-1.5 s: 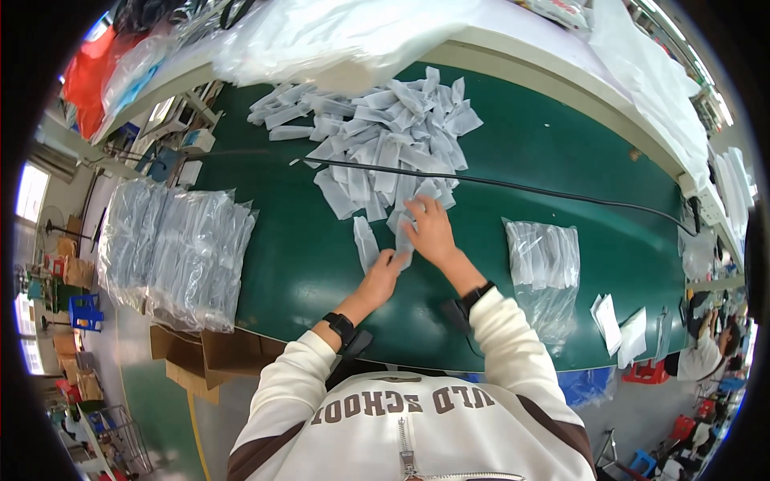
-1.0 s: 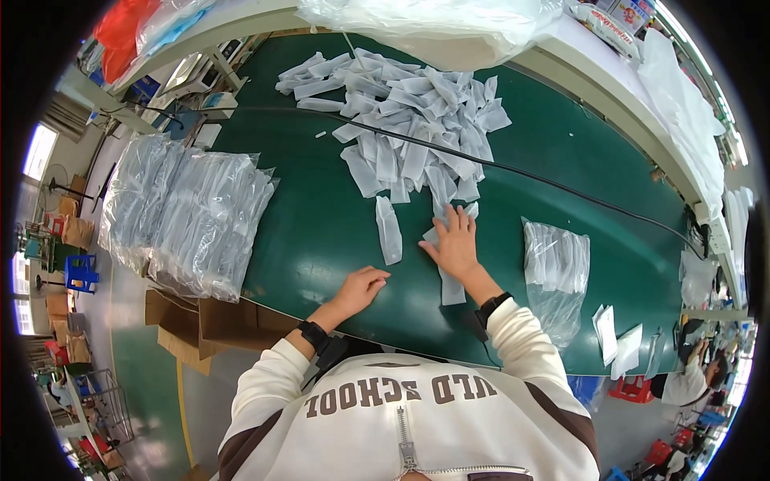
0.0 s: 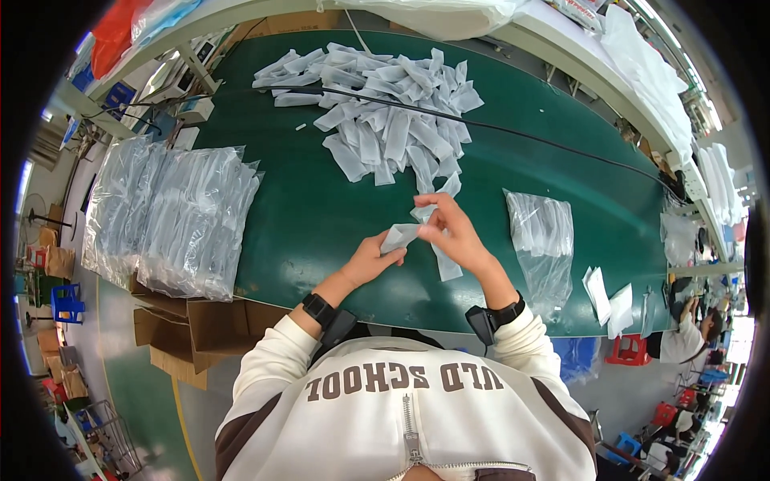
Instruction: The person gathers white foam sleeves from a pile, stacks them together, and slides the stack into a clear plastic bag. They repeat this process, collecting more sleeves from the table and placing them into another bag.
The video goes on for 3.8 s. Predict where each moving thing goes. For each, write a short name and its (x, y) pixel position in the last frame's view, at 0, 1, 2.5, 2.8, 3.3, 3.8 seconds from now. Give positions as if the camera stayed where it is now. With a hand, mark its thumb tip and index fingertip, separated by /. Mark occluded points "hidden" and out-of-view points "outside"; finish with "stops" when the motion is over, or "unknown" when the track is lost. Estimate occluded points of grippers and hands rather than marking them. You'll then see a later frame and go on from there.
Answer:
white foam sleeve: (398, 238) (412, 290) hidden hidden hidden hidden
white foam sleeve: (446, 260) (413, 257) hidden hidden hidden hidden
white foam sleeve: (448, 190) (448, 190) (413, 252) (415, 258) hidden hidden
white foam sleeve: hidden (418, 175) (418, 175) (418, 175) (418, 175) (404, 199)
left hand: (407, 255)/(406, 241) (397, 292)/(395, 279) (399, 278)/(403, 260) (398, 289)/(402, 272) (397, 292)/(404, 274) (395, 293)/(402, 267)
right hand: (419, 222)/(422, 221) (435, 275)/(438, 266) (428, 269)/(427, 259) (431, 274)/(427, 263) (436, 259)/(434, 250) (411, 222)/(422, 211)

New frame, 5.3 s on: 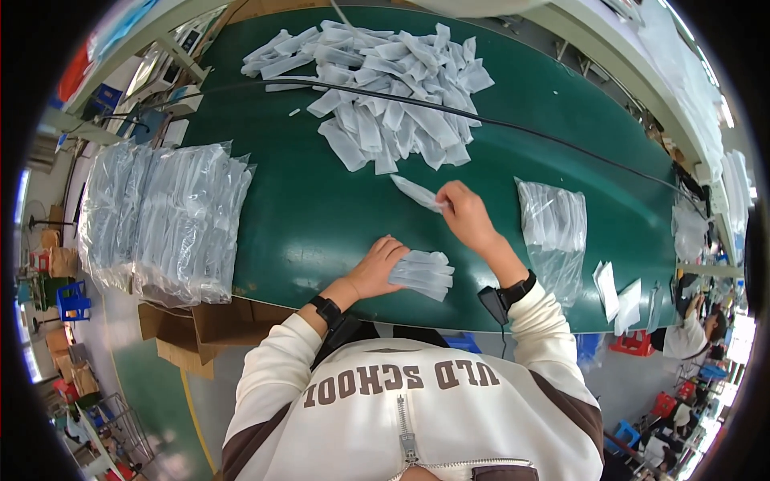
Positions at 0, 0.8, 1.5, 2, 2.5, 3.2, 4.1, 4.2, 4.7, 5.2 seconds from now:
clear plastic bag of sleeves: (553, 237) (553, 237) (553, 237) (553, 237) (553, 237) (553, 237) (554, 237) (557, 237) (543, 226) (539, 226)
stack of white foam sleeves: (421, 273) (427, 274) (426, 279) (430, 270) (416, 268) (482, 289) (544, 317) (544, 301) (533, 236) hidden
white foam sleeve: (417, 194) (428, 216) (430, 253) hidden hidden hidden hidden hidden hidden hidden
left hand: (403, 286)/(409, 251) (406, 287)/(416, 250) (406, 292)/(419, 259) (405, 289)/(416, 255) (409, 254)/(415, 241) (482, 265)/(488, 262) (549, 289)/(547, 284) (551, 287)/(548, 282) (549, 291)/(547, 287) (532, 296)/(531, 291)
right hand: (446, 205)/(445, 201) (446, 224)/(455, 213) (452, 265)/(458, 257) (462, 270)/(473, 262) (412, 288)/(422, 246) (475, 314)/(506, 287) (536, 332)/(546, 314) (540, 314)/(546, 295) (523, 241)/(541, 238) (505, 216)/(542, 205)

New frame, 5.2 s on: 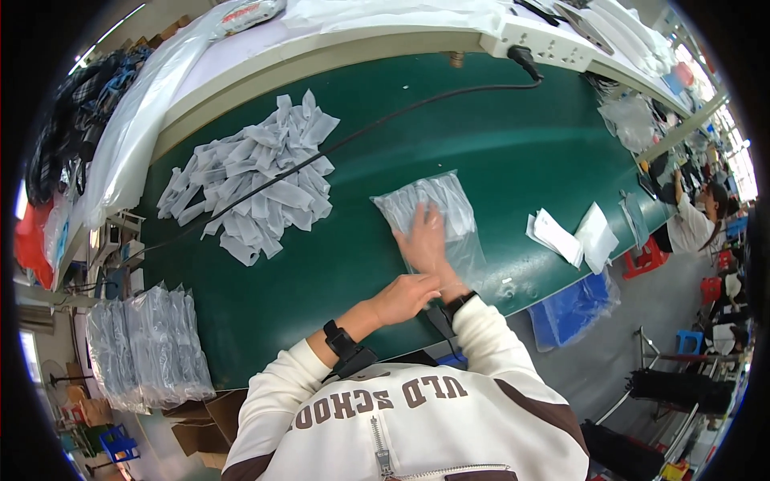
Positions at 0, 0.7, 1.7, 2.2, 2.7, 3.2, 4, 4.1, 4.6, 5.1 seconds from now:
white foam sleeve: hidden hidden hidden hidden hidden hidden hidden hidden (285, 307) (317, 296)
white foam sleeve: hidden hidden hidden hidden hidden hidden (286, 243) (295, 249) (303, 262) (303, 262)
white foam sleeve: hidden hidden hidden hidden hidden hidden (238, 232) (237, 242) (239, 253) (239, 253)
right hand: (395, 232)/(424, 201) (434, 235)/(435, 221) (435, 224)/(436, 219) (429, 232)/(436, 232) (432, 233)/(441, 239) (414, 243)/(418, 243) (415, 275)/(415, 274) (373, 278)/(370, 275) (305, 298)/(288, 287) (301, 290)/(307, 288)

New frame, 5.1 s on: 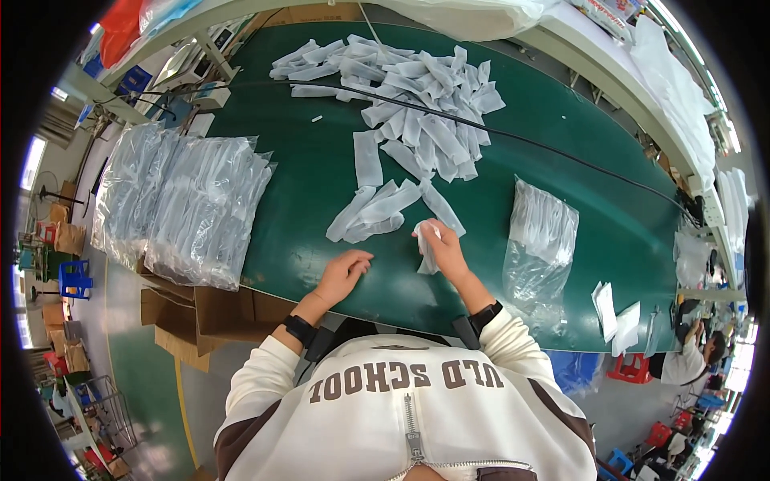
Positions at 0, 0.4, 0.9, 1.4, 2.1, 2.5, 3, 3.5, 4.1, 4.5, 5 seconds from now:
white foam sleeve: (427, 247) (389, 269) (383, 261) (400, 295) hidden hidden hidden hidden hidden hidden hidden
white foam sleeve: (442, 208) (442, 208) (451, 222) (412, 263) hidden hidden hidden hidden hidden hidden hidden
white foam sleeve: (375, 227) (375, 227) (375, 227) (375, 227) (375, 227) (377, 239) (418, 226) (397, 251) hidden hidden hidden
white foam sleeve: (391, 203) (391, 203) (391, 203) (391, 203) (391, 203) (391, 203) (391, 203) (391, 203) (382, 211) (407, 237) (393, 245)
left hand: (364, 265)/(369, 256) (387, 252)/(398, 259) (382, 273)/(379, 267) (389, 301)/(391, 291) (392, 291)/(396, 284) (389, 298)/(401, 280) (393, 298)/(406, 275) (398, 301)/(401, 284) (399, 301)/(402, 282) (400, 302)/(408, 271) (399, 305)/(404, 275)
right hand: (417, 233)/(420, 233) (373, 289)/(376, 276) (463, 225)/(468, 222) (422, 252)/(430, 244) (400, 256)/(399, 241) (390, 247)/(389, 233) (406, 231)/(410, 233) (414, 272)/(419, 257) (396, 219)/(393, 201) (408, 226)/(404, 222) (410, 253)/(416, 239)

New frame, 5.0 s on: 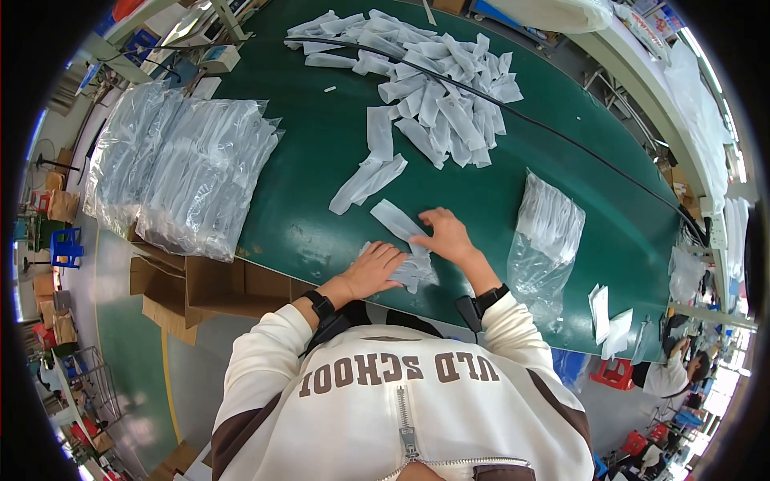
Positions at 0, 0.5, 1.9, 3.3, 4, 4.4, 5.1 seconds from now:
stack of white foam sleeves: (409, 268) (406, 264) (417, 263) (490, 320) (535, 262) hidden hidden
white foam sleeve: (380, 178) (380, 178) (425, 218) hidden hidden hidden hidden
left hand: (399, 287)/(407, 257) (399, 288)/(406, 259) (405, 286)/(422, 252) (477, 308)/(502, 284) (510, 279)/(515, 278) (391, 226)/(391, 206) (335, 185)/(329, 186)
right hand: (415, 234)/(423, 221) (405, 206)/(401, 188) (429, 245)/(435, 233) (474, 349)/(497, 330) (522, 267)/(552, 272) (546, 304)/(553, 301) (382, 160)/(380, 151)

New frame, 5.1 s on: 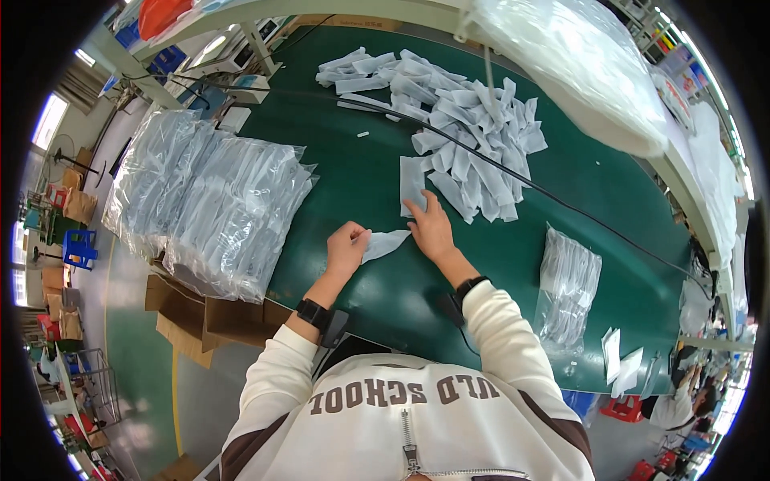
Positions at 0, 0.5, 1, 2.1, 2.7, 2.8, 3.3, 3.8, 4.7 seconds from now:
white foam sleeve: (384, 243) (384, 228) (388, 263) (416, 294) (420, 289) (426, 289) (426, 293) (432, 303) (435, 302)
white foam sleeve: (413, 185) (449, 230) (460, 254) (412, 245) (428, 278) (432, 277) (431, 283) (437, 293) (440, 293)
white foam sleeve: (451, 196) (451, 196) (451, 196) (451, 196) (450, 189) (453, 189) (467, 249) (426, 243) (436, 280)
left hand: (368, 234)/(362, 234) (384, 215)/(375, 217) (391, 250)/(387, 245) (407, 302)/(408, 293) (413, 295)/(425, 278) (416, 294)/(429, 275) (411, 295)/(426, 274) (417, 303)/(431, 286) (423, 304)/(428, 286)
right hand: (416, 212)/(414, 203) (464, 210)/(464, 208) (473, 244)/(473, 241) (427, 265)/(436, 257) (454, 212)/(463, 202) (462, 214)/(469, 204) (470, 237)/(460, 235) (428, 245)/(437, 232) (495, 188)/(501, 188)

